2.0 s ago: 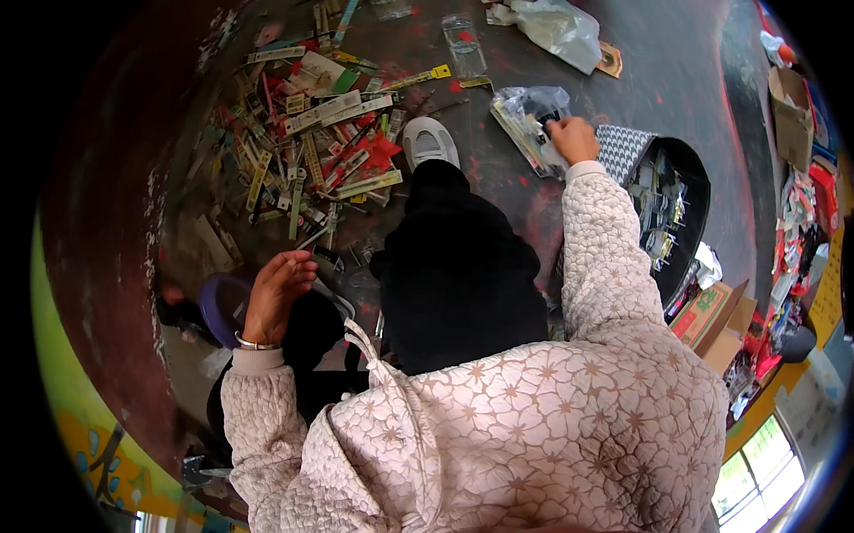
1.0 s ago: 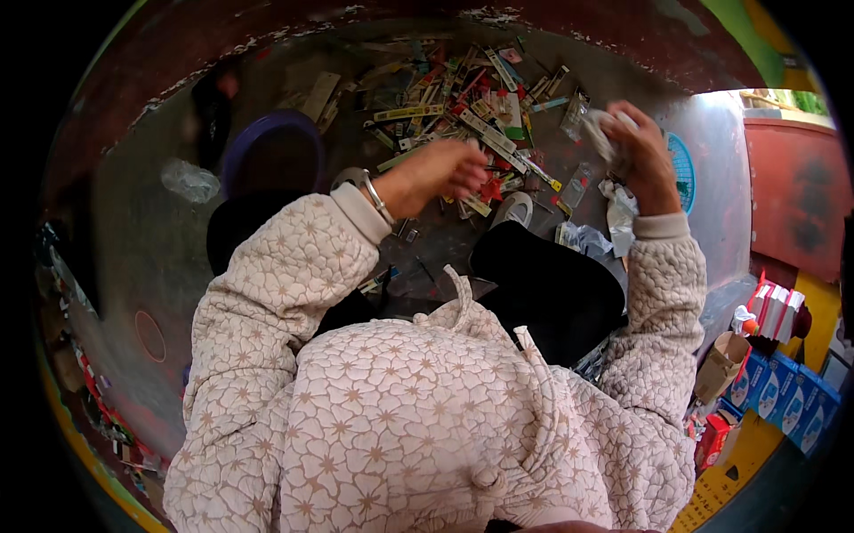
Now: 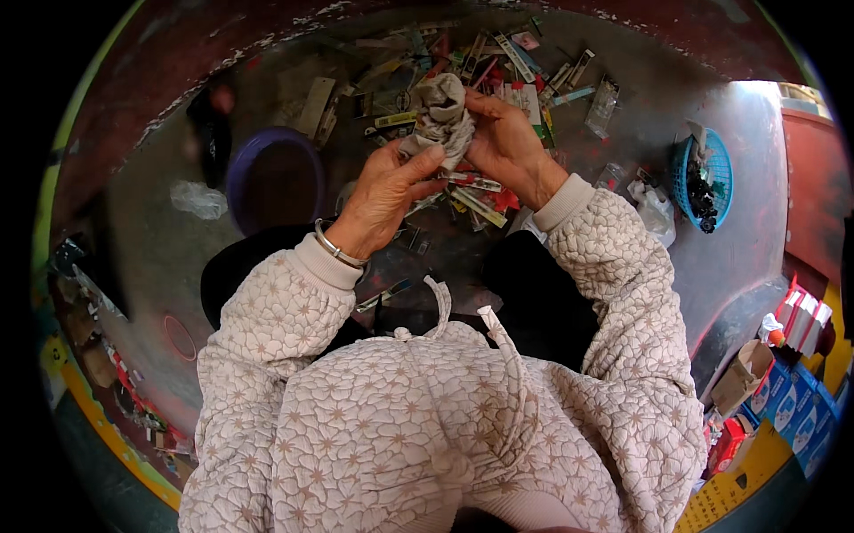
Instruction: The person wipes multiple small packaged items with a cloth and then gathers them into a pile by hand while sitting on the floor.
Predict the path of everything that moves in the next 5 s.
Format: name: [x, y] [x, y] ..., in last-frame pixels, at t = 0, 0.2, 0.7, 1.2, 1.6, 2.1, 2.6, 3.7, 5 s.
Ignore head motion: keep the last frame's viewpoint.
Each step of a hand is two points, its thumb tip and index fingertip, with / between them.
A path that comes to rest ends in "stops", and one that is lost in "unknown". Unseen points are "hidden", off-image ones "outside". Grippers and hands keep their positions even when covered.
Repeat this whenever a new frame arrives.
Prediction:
white cloth: [440, 120] [415, 132] [418, 127] [476, 160] [446, 154] [477, 136] [587, 196] [558, 174] hidden
left hand: [435, 145]/[445, 140] [423, 127]/[431, 126] [392, 113]/[411, 108] [444, 163]/[468, 156] [418, 139]/[433, 139] [459, 195]/[444, 147] [423, 184]/[427, 172] [423, 200]/[430, 196] unknown
right hand: [465, 98]/[439, 82] [447, 154]/[419, 108] [438, 139]/[429, 135] [488, 106]/[458, 100] [447, 144]/[434, 129] [478, 97]/[461, 100] [583, 163]/[589, 160] [545, 151]/[547, 147] [538, 168]/[539, 164]

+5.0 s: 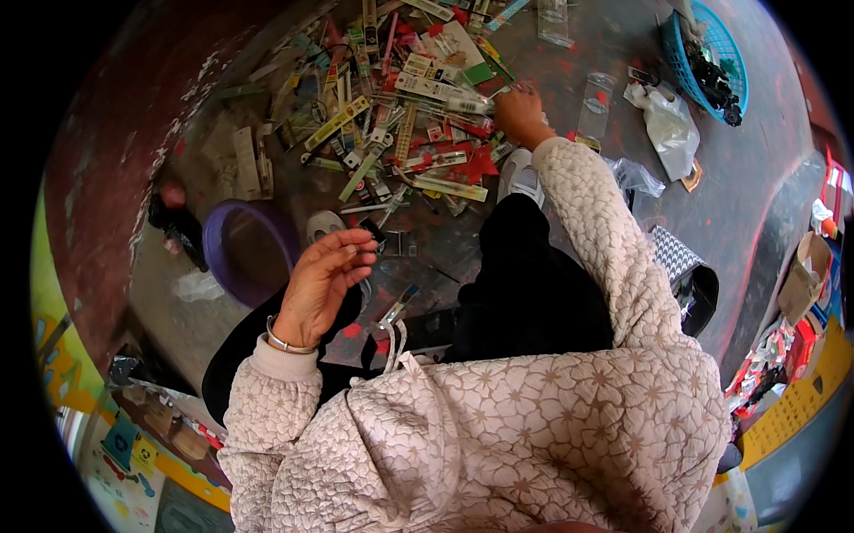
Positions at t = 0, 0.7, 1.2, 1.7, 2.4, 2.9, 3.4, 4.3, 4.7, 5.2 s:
white cloth: hidden hidden [550, 113] [508, 127] [404, 259] hidden hidden [454, 144] [427, 269] [541, 221]
black pen refill package: hidden hidden hidden [460, 91] [335, 237] [207, 284] [196, 283] [181, 214] [300, 285] [296, 202]
refill package with yellow cartoon tab: hidden hidden hidden [510, 143] [393, 296] [277, 311] [260, 319] [323, 292] [367, 371] [378, 302]
blue and white refill package: hidden hidden hidden hidden hidden hidden hidden hidden [262, 16] [288, 115]
right hand: [505, 111]/[505, 104] [466, 108]/[472, 100] [525, 101]/[532, 87] [473, 115]/[470, 100] [360, 274]/[368, 269] [360, 93]/[339, 89] [416, 121]/[409, 116] [322, 9]/[350, 30] [299, 197]/[336, 178] [510, 57]/[444, 88]

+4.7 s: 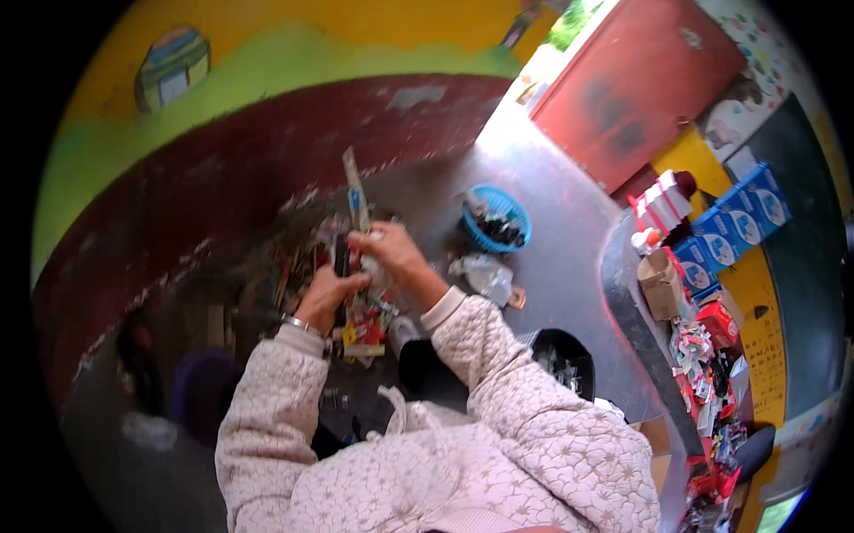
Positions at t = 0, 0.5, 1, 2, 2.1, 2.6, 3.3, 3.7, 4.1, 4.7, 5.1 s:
white cloth: [374, 264] [398, 262] [374, 278] [377, 234] [352, 254] [399, 239] [362, 245] [402, 260] [397, 255] [419, 242] [425, 234]
black pen refill package: [342, 266] [326, 268] [310, 262] [340, 261] [339, 264] [322, 261] [343, 276] [329, 265] [329, 269] [323, 282] [315, 286]
refill package with yellow cartoon tab: [350, 334] [349, 319] [347, 315] [361, 341] [364, 344] [355, 339] [361, 355] [360, 346] [356, 355] [354, 349] [356, 339]
blue and white refill package: [358, 207] [336, 237] [322, 241] [352, 286] [351, 281] [348, 250] [353, 302] [351, 260] [354, 269] [342, 267] [332, 270]
pale yellow refill package: [352, 180] [378, 191] [339, 222] [365, 279] [365, 314] [358, 276] [365, 310] [363, 280] [368, 279] [387, 255] [389, 235]
left hand: [368, 276]/[361, 271] [346, 256]/[353, 258] [336, 254]/[338, 255] [362, 281]/[363, 269] [368, 287]/[366, 271] [357, 285]/[355, 271] [370, 303]/[370, 294] [356, 287]/[360, 281] [344, 274]/[364, 281] [346, 282]/[349, 282] [334, 278]/[336, 278]
right hand: [354, 237]/[355, 242] [383, 222]/[371, 234] [358, 253]/[360, 263] [363, 234]/[369, 216] [346, 251]/[354, 227] [390, 215]/[395, 223] [358, 232]/[364, 226] [383, 219]/[377, 234] [375, 229]/[369, 230] [401, 211]/[394, 212] [414, 200]/[408, 198]

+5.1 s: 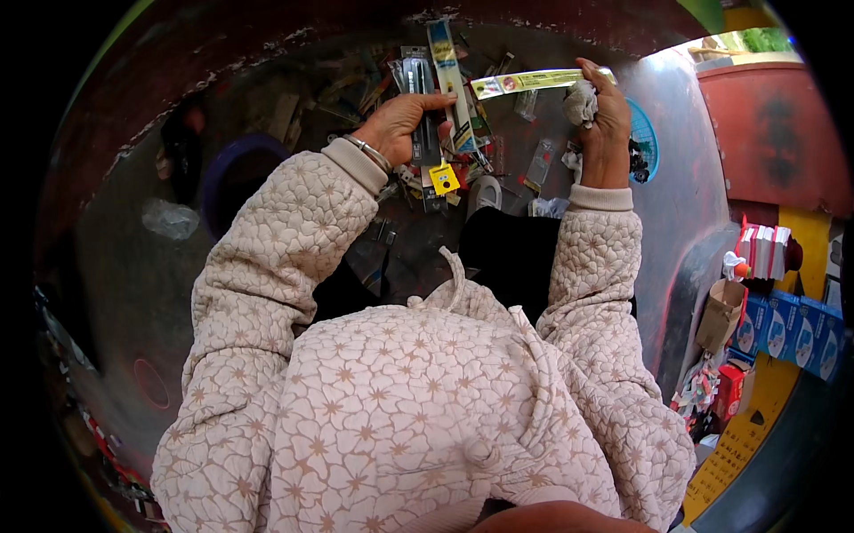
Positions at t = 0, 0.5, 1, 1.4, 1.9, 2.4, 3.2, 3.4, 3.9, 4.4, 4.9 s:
white cloth: [580, 104] [481, 127] [481, 144] [494, 94] [491, 160] [503, 171] [512, 114] [518, 112] [535, 107] [553, 103] [465, 74]
black pen refill package: [420, 96] [419, 95] [399, 69] [457, 90] [408, 78] [399, 119] [401, 96] [404, 102] [396, 89] stops
refill package with yellow cartoon tab: [443, 177] [440, 178] [422, 162] [424, 194] [434, 174] [402, 159] [416, 159] [421, 157] [425, 149] [434, 136] [437, 135]
blue and white refill package: [451, 87] [443, 72] [418, 49] [421, 52] [425, 56] [420, 102] [431, 96] [425, 85] [427, 86] [430, 81] [406, 79]
pale yellow refill package: [536, 81] [454, 87] [438, 87] [464, 167] [449, 83] [442, 106] [449, 86] [440, 74] [439, 72] [458, 63] [423, 76]
left hand: [449, 96]/[451, 97] [446, 92]/[451, 94] [437, 83]/[441, 81] [479, 143]/[482, 127] [452, 95]/[453, 90] [437, 58]/[451, 70] [430, 55]/[439, 69] [416, 46]/[433, 63] [416, 51]/[433, 61] [415, 61]/[428, 51] [410, 54]/[426, 45]
right hand: [586, 61]/[578, 56] [474, 99]/[464, 82] [480, 130]/[460, 108] [479, 70]/[499, 70] [458, 129]/[458, 132] [463, 165]/[461, 149] [497, 115]/[499, 104] [493, 112]/[482, 89] [505, 103]/[490, 81] [558, 57]/[559, 59] [451, 66]/[469, 61]

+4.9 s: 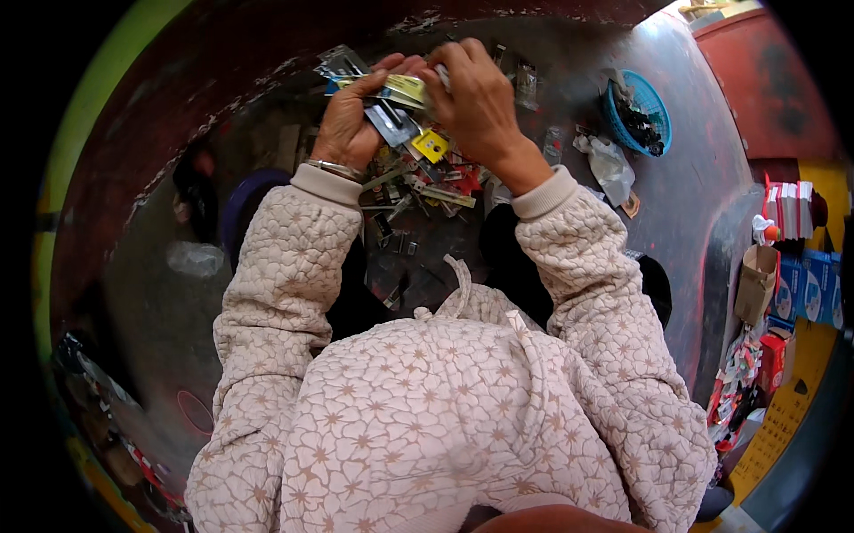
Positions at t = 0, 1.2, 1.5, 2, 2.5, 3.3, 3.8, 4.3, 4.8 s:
white cloth: [440, 80] [519, 123] [491, 153] [422, 99] [524, 106] [490, 154] [454, 158] [489, 142] [471, 166]
black pen refill package: [376, 107] [381, 121] [398, 120] [408, 138] [382, 110] [388, 103] [388, 83] [377, 93] [395, 77]
refill package with yellow cartoon tab: [430, 145] [399, 182] [424, 181] [430, 185] [410, 164] [418, 175] [419, 180] [421, 171] [423, 190]
blue and white refill package: [387, 96] [414, 110] [417, 110] [391, 78] [402, 89] [429, 101] [409, 89] [401, 94] [411, 122]
pale yellow refill package: [403, 89] [479, 73] [435, 87] [460, 169] [433, 135] [449, 72] [434, 70] [464, 73] [429, 104]
left hand: [384, 70]/[400, 58] [401, 76]/[422, 85] [416, 80]/[444, 80] [404, 78]/[428, 88] [382, 59]/[414, 66] [409, 78]/[419, 79] [427, 82]/[432, 87] [395, 72]/[427, 64] [424, 86]/[445, 75]
right hand: [425, 75]/[441, 66] [480, 107]/[479, 109] [454, 139]/[455, 139] [417, 104]/[425, 90] [503, 72]/[503, 87] [450, 131]/[440, 126] [425, 133]/[432, 125] [457, 91]/[446, 105] [429, 118]/[422, 142]

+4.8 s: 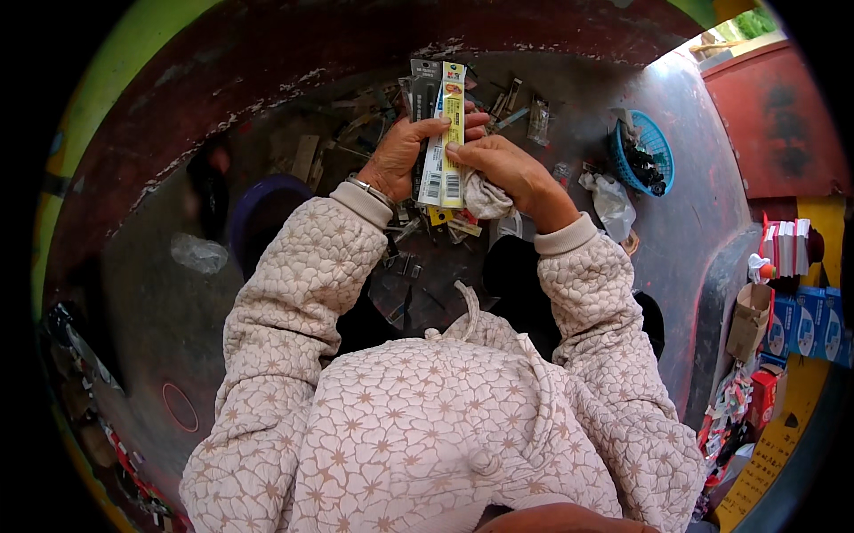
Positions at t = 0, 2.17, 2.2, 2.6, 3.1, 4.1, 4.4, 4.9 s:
white cloth: [486, 196] [507, 112] [532, 97] [558, 129] [568, 154] [530, 145] [504, 169] [521, 150]
black pen refill package: [423, 104] [455, 124] [456, 123] [439, 126] [429, 150] [441, 153] [457, 148] [474, 144]
refill package with yellow cartoon tab: [439, 215] [430, 227] [431, 228] [436, 229] [438, 231] [429, 239] [424, 240] [428, 221]
blue and white refill package: [434, 149] [468, 155] [481, 144] [470, 126] [524, 127] [450, 182] [449, 171] [449, 151]
pale yellow refill package: [452, 133] [480, 179] [490, 169] [488, 142] [540, 146] [465, 162] [468, 193] [471, 178]
left hand: [450, 116]/[469, 107] [477, 178]/[476, 158] [476, 179]/[474, 159] [472, 161]/[475, 150] [448, 134]/[470, 138] [474, 158]/[482, 164] [479, 157]/[486, 167] [460, 129]/[488, 140]
right hand: [451, 147]/[442, 169] [498, 93]/[507, 91] [524, 82]/[533, 81] [573, 77]/[552, 99] [541, 99]/[537, 105] [507, 93]/[517, 117] [470, 122]/[484, 140] [502, 103]/[505, 113]

